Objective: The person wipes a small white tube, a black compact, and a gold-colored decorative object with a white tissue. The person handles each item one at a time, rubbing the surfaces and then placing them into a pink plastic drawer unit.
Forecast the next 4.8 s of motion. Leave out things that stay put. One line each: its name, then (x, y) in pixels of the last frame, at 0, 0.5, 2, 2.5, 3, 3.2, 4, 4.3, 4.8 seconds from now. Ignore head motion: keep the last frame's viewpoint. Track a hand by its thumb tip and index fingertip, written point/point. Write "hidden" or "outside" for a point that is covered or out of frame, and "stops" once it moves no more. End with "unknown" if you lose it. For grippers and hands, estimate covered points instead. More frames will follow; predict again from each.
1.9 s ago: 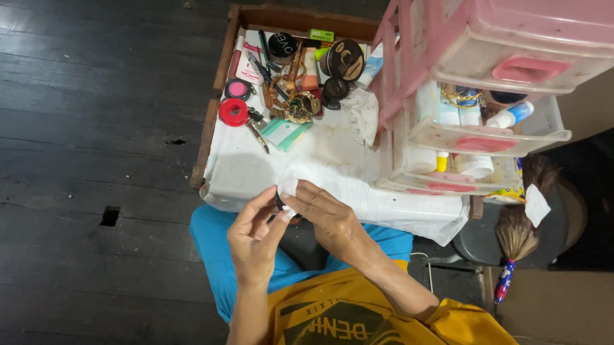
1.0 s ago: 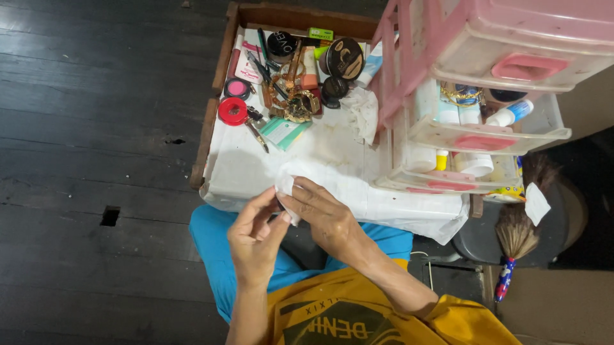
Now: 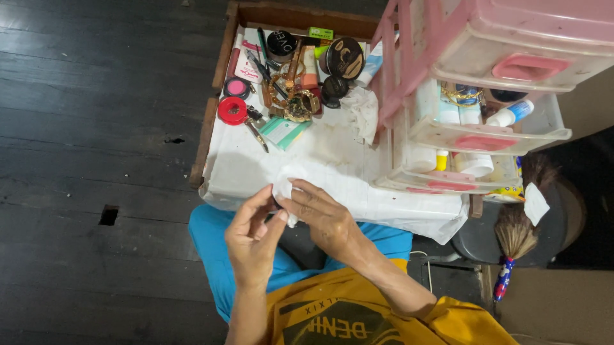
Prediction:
round black compact: (280, 202) (283, 203) (286, 205) (281, 203) (282, 199) (284, 200) (279, 201) (269, 187) (276, 196)
left hand: (285, 213)/(271, 189) (289, 219)/(275, 192) (292, 219)/(279, 193) (286, 218)/(272, 193) (286, 217)/(271, 192) (284, 218)/(269, 195) (284, 216)/(271, 194) (273, 207)/(259, 187) (282, 209)/(269, 189)
right hand: (301, 208)/(283, 202) (302, 206)/(285, 196) (307, 205)/(287, 196) (312, 206)/(284, 198) (306, 204)/(288, 195) (313, 198)/(289, 190) (307, 198)/(283, 192) (298, 205)/(278, 199) (297, 207)/(281, 197)

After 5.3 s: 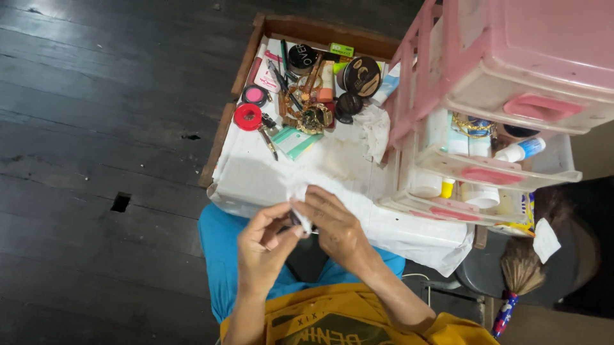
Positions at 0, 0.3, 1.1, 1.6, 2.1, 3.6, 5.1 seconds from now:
round black compact: (296, 219) (289, 214) (283, 209) (288, 221) (295, 225) (255, 204) (262, 202)
white tissue: (298, 199) (295, 203) (291, 207) (293, 206) (292, 203) (276, 209) (271, 205)
left hand: (301, 231)/(293, 206) (293, 226)/(283, 201) (286, 226)/(275, 202) (290, 232)/(280, 208) (288, 238)/(281, 210) (253, 225)/(240, 204) (262, 222)/(249, 200)
right hand: (315, 213)/(295, 203) (309, 229)/(293, 215) (305, 231)/(288, 218) (313, 221)/(291, 211) (312, 213)/(288, 205) (281, 206)/(271, 190) (288, 222)/(268, 214)

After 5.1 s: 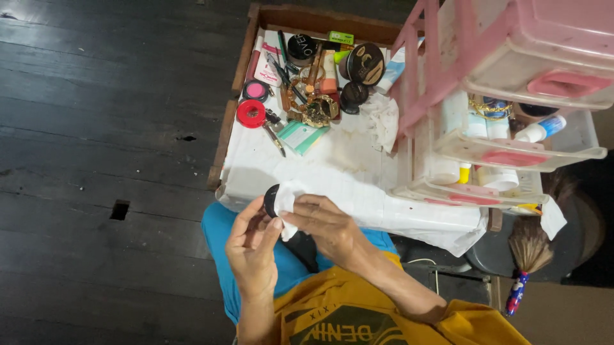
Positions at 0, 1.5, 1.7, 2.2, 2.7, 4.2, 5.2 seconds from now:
round black compact: (274, 201) (280, 206) (296, 215) (292, 217) (293, 213) (280, 205) (302, 218)
white tissue: (287, 204) (295, 201) (302, 197) (298, 198) (301, 197) (295, 203) (305, 200)
left hand: (277, 222)/(261, 200) (285, 226)/(263, 204) (296, 232)/(277, 206) (294, 229)/(274, 204) (294, 231)/(277, 206) (283, 225)/(260, 201) (301, 234)/(288, 213)
right hand: (305, 220)/(285, 214) (310, 217)/(292, 211) (318, 205)/(299, 199) (316, 214)/(295, 207) (316, 212)/(300, 205) (313, 218)/(293, 213) (314, 207)/(301, 195)

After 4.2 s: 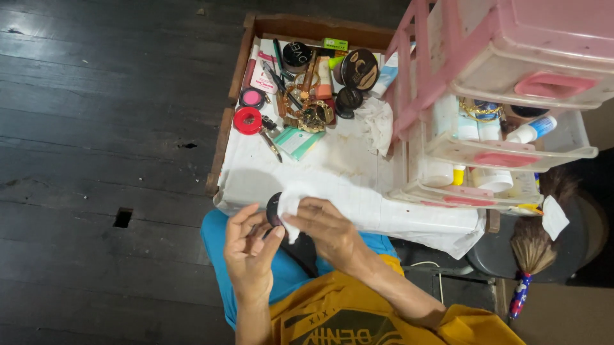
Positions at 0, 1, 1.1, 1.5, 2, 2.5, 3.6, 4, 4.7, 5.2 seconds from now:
round black compact: (276, 210) (297, 222) (303, 228) (276, 209) (277, 212) hidden (307, 229) (308, 215) (427, 156) (515, 118)
white tissue: (290, 208) (300, 205) (294, 205) (292, 204) (287, 208) (282, 211) (310, 199) (329, 197) (412, 208) (527, 184)
left hand: (279, 229)/(256, 206) (296, 239)/(284, 217) (298, 237)/(288, 217) (277, 229)/(260, 212) (285, 234)/(254, 207) (297, 237)/(274, 206) (303, 235)/(291, 217) (309, 230)/(295, 213) (407, 175)/(400, 144) (492, 121)/(518, 98)
right hand: (308, 223)/(288, 217) (310, 211)/(296, 199) (312, 212)/(292, 204) (308, 218)/(290, 211) (303, 229)/(286, 220) (302, 226)/(281, 220) (322, 214)/(309, 201) (345, 220)/(329, 207) (428, 224)/(415, 215) (530, 204)/(529, 192)

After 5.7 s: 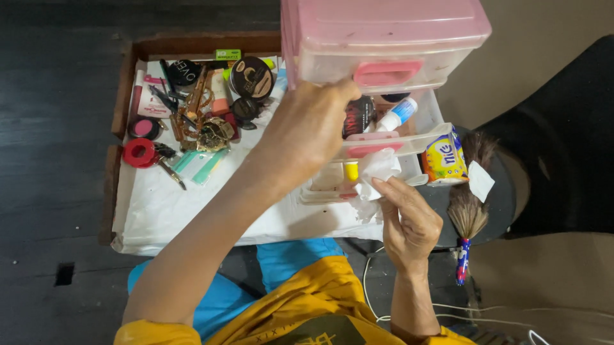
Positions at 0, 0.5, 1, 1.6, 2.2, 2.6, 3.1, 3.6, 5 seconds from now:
white tissue: (377, 177) (369, 174) (349, 192) (280, 209) (236, 182) (238, 184) (237, 193) (240, 198) (174, 246)
ornate gold watch: (214, 134) (214, 134) (214, 134) (214, 134) (214, 134) (214, 134) (217, 146) (181, 126) (188, 248)
left hand: (325, 111)/(357, 96) (340, 128)/(346, 133) (372, 111)/(355, 138) (251, 170)/(256, 155) (184, 176)/(180, 168) (205, 150)/(194, 131) (207, 159)/(202, 143) (188, 147)/(172, 138) (193, 264)/(183, 234)
right hand: (384, 193)/(379, 182) (373, 194)/(366, 185) (364, 196)/(354, 188) (287, 215)/(276, 209) (252, 193)/(234, 189) (251, 197)/(237, 192) (251, 205)/(238, 201) (254, 212)/(241, 207) (189, 246)/(173, 243)

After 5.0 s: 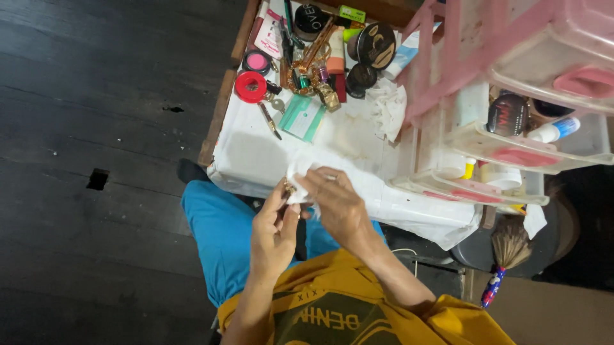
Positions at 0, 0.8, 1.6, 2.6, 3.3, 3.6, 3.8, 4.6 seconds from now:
white tissue: (299, 183) (312, 177) (309, 177) (309, 184) (313, 175) (305, 182) (312, 181) (307, 185)
ornate gold watch: (289, 190) (294, 183) (295, 187) (295, 191) (303, 195) (294, 190) (296, 186) (292, 189)
right hand: (314, 188)/(299, 180) (324, 180)/(310, 172) (324, 186)/(310, 174) (321, 198)/(310, 184) (326, 188)/(314, 172) (323, 193)/(308, 181) (329, 189)/(315, 174) (316, 198)/(308, 181)

